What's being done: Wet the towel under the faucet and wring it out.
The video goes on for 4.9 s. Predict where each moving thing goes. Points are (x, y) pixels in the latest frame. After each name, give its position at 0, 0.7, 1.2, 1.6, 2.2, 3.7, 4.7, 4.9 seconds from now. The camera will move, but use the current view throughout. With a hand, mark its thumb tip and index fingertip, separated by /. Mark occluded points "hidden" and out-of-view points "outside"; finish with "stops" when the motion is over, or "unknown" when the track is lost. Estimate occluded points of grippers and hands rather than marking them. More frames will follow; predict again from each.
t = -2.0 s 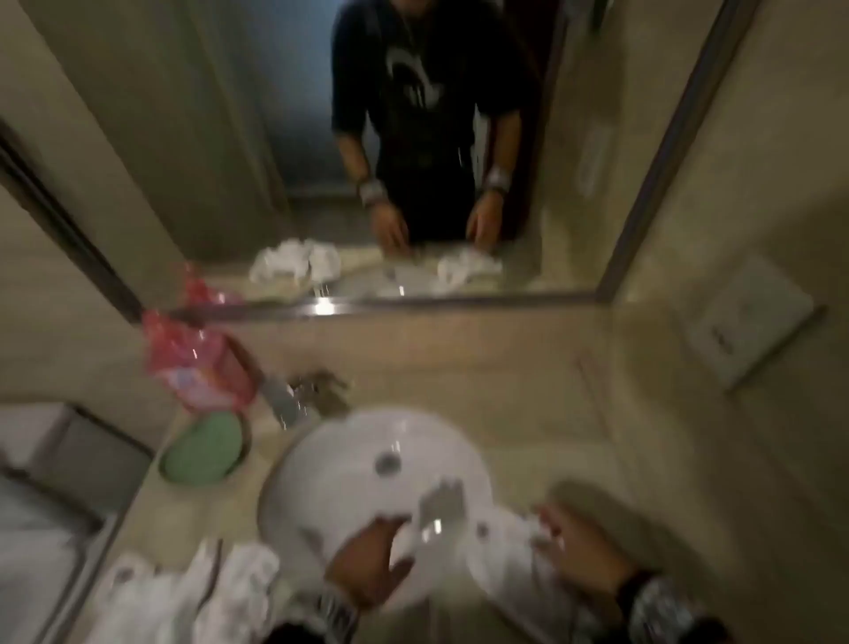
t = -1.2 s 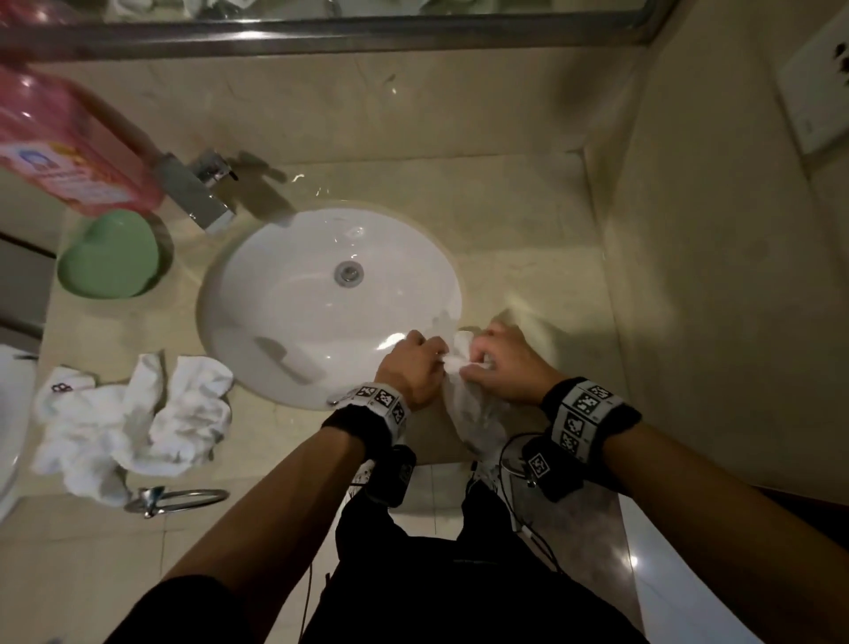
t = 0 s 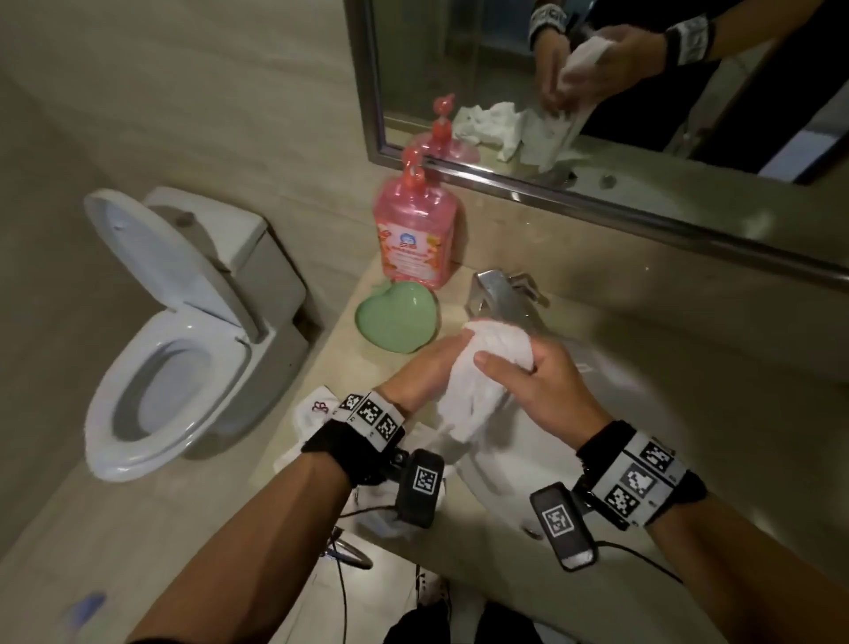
small white towel: (478, 382) (434, 346) (426, 357) (424, 352) (498, 356) (746, 471) (711, 469) (729, 503)
left hand: (476, 331)/(491, 347) (439, 364)/(448, 361) (429, 358)/(432, 363) (429, 354)/(437, 365) (473, 357)/(488, 351) (748, 315)/(744, 346) (596, 313)/(608, 304) (699, 273)/(724, 313)
right hand: (475, 356)/(473, 331) (423, 312)/(424, 298) (409, 325)/(413, 317) (412, 316)/(414, 304) (510, 322)/(492, 317) (753, 264)/(695, 314) (765, 278)/(719, 287) (717, 296)/(662, 335)

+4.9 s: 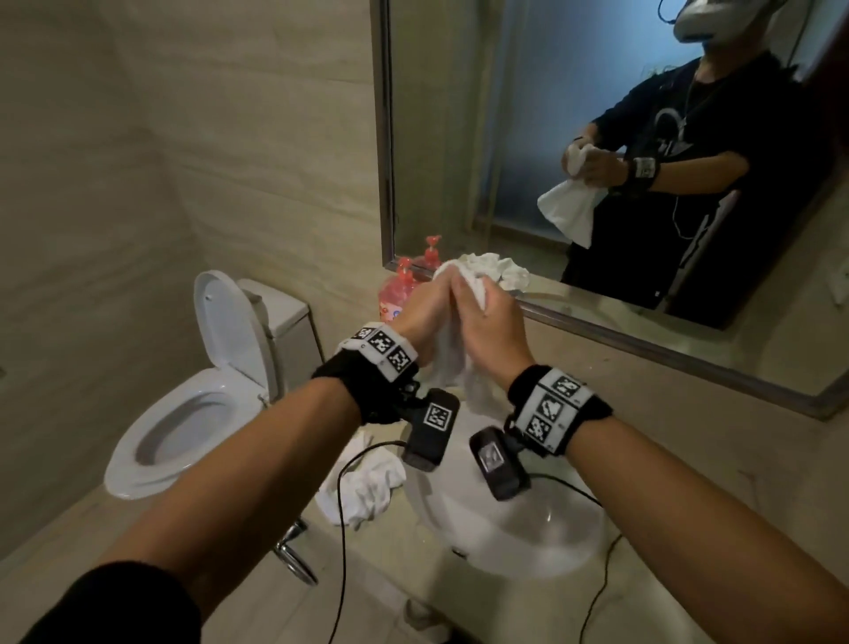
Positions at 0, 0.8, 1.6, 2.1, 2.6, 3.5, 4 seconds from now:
small white towel: (459, 343) (452, 371) (461, 365) (466, 372) (474, 342) (456, 336) (457, 317)
left hand: (463, 268)/(481, 290) (428, 337)/(433, 337) (461, 294)/(474, 315) (425, 357)/(422, 350) (478, 285)/(486, 316) (430, 323)/(428, 325) (457, 290)/(471, 311)
right hand: (460, 271)/(454, 293) (496, 363)/(502, 353) (470, 281)/(464, 308) (487, 371)/(486, 352) (481, 273)/(478, 287) (480, 346)/(485, 334) (457, 291)/(453, 307)

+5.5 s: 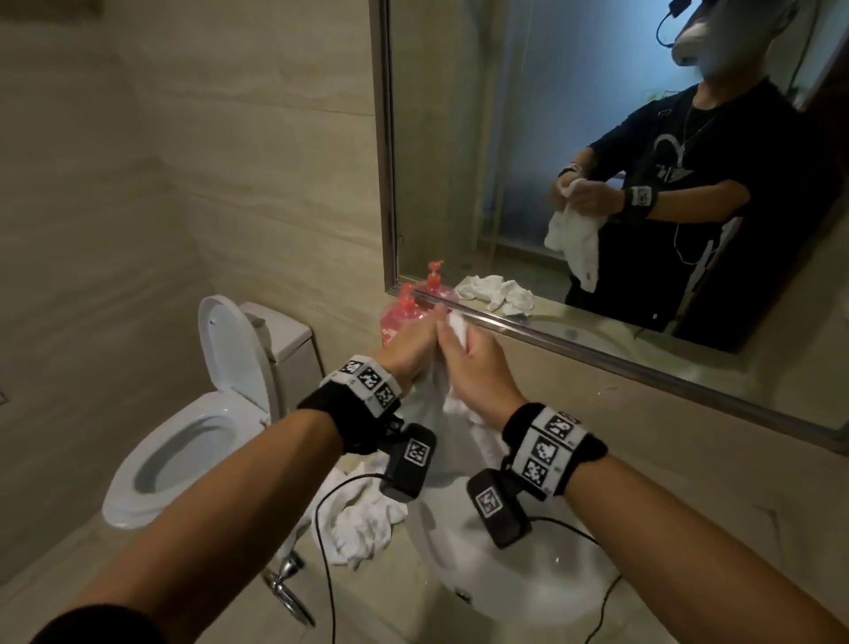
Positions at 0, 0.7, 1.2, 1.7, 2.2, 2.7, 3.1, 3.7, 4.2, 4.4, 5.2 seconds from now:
small white towel: (447, 398) (452, 433) (450, 387) (453, 399) (448, 394) (446, 395) (452, 397) (446, 372) (455, 391) (451, 397) (465, 387)
left hand: (447, 305)/(460, 331) (428, 401)/(423, 390) (450, 305)/(466, 325) (473, 348)/(476, 367) (434, 358)/(431, 367) (450, 326)/(458, 351) (444, 413)/(441, 383) (444, 329)/(444, 361) (476, 373)/(468, 384) (417, 409)/(425, 387) (468, 358)/(475, 379)
right hand: (444, 318)/(435, 342) (461, 393)/(469, 365) (447, 329)/(437, 349) (474, 317)/(464, 344) (488, 360)/(491, 371) (454, 326)/(445, 360) (456, 338)/(463, 341) (453, 347)/(455, 355) (471, 336)/(469, 362) (463, 410)/(469, 382) (472, 352)/(464, 382)

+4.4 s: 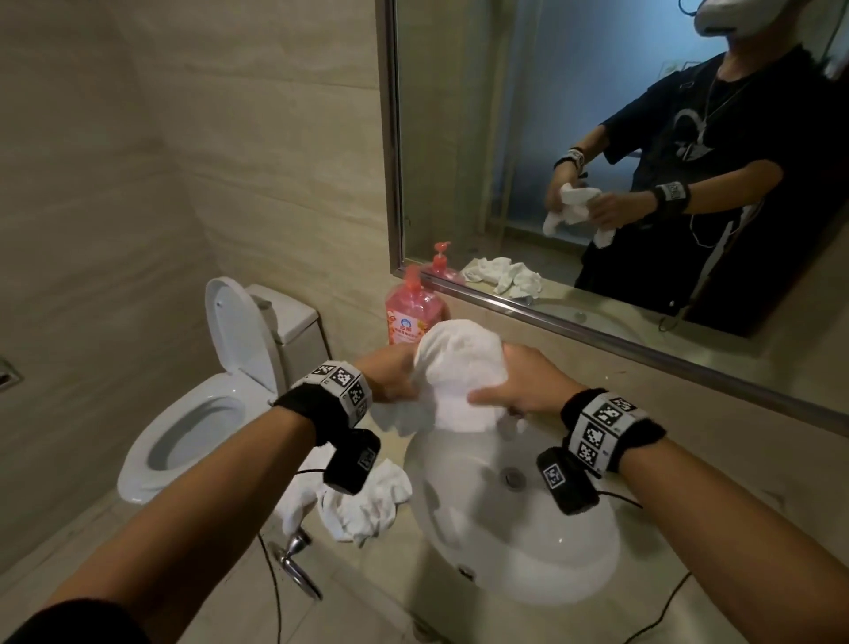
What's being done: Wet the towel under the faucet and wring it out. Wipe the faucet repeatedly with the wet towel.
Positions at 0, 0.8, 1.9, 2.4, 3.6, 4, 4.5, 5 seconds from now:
small white towel: (455, 380) (469, 370) (489, 431) (478, 417) (479, 422) (468, 421) (482, 425) (475, 428)
left hand: (420, 391)/(429, 370) (473, 340)/(480, 362) (468, 420)/(465, 433) (467, 406)/(467, 415) (456, 399)/(452, 413) (455, 400)/(452, 412) (475, 411)/(480, 408) (466, 410)/(468, 410)
right hand: (467, 393)/(474, 365) (477, 334)/(468, 364) (511, 404)/(494, 398) (493, 387)/(485, 375) (490, 405)/(484, 406) (463, 408)/(464, 414) (478, 411)/(489, 419) (476, 406)/(474, 409)

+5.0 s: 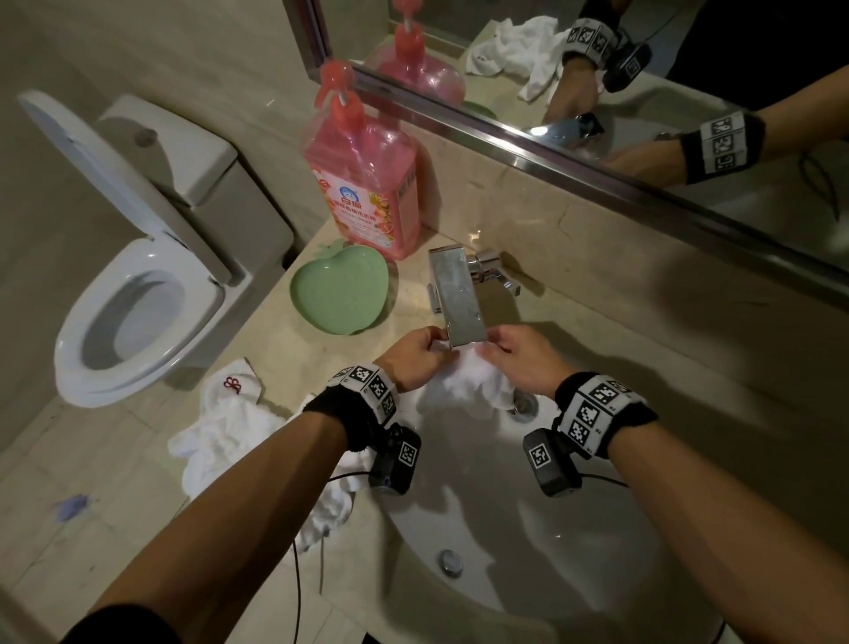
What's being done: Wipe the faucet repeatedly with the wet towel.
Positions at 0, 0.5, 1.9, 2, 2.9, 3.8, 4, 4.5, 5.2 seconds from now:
small white towel: (471, 380) (473, 381) (487, 374) (482, 379) (481, 385) (479, 384) (489, 368) (471, 386) (471, 397)
left hand: (457, 351)/(462, 347) (474, 348)/(483, 340) (464, 353)/(472, 352) (456, 347)/(467, 344) (458, 352)/(471, 348) (460, 354)/(478, 343) (465, 361)/(476, 365) (465, 349)/(474, 340) (468, 351)/(469, 345)
right hand: (475, 344)/(471, 346) (475, 363)/(495, 377) (486, 332)/(488, 343) (472, 350)/(481, 347) (475, 343)/(489, 366) (466, 362)/(465, 359) (492, 326)/(480, 332) (453, 368)/(452, 353) (459, 366)/(454, 364)

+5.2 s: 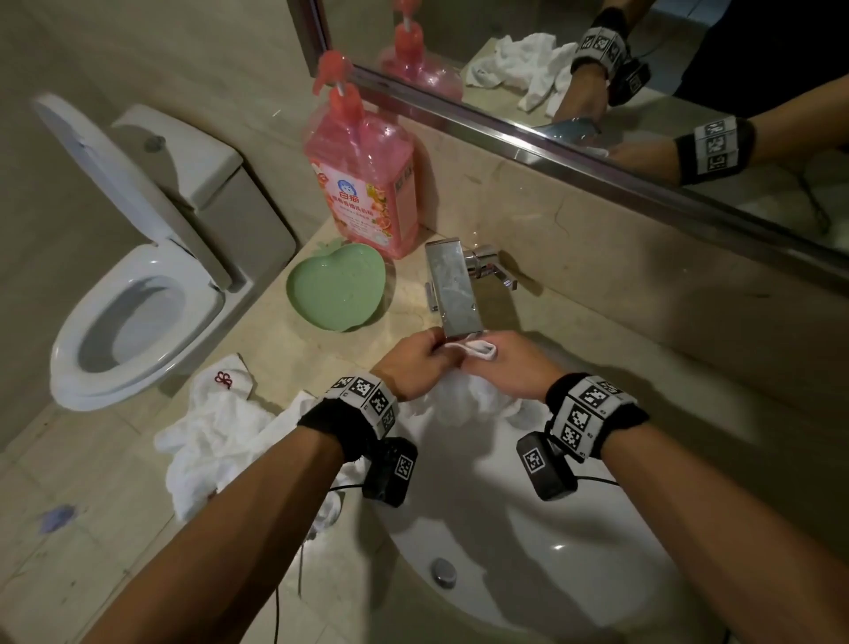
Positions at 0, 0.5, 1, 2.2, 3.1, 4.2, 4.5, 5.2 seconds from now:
small white towel: (467, 393) (477, 376) (476, 375) (445, 385) (462, 386) (487, 390) (495, 375) (423, 371)
left hand: (464, 345)/(466, 341) (444, 349)/(454, 344) (436, 357)/(441, 358) (431, 351)/(437, 364) (442, 373)/(433, 344) (454, 349)/(457, 357) (453, 335)/(467, 337) (399, 319)/(408, 331)
right hand: (455, 360)/(450, 357) (495, 333)/(496, 343) (478, 326)/(476, 320) (457, 365)/(455, 359) (482, 374)/(472, 376) (532, 343)/(521, 349) (543, 332)/(532, 334) (452, 350)/(440, 351)

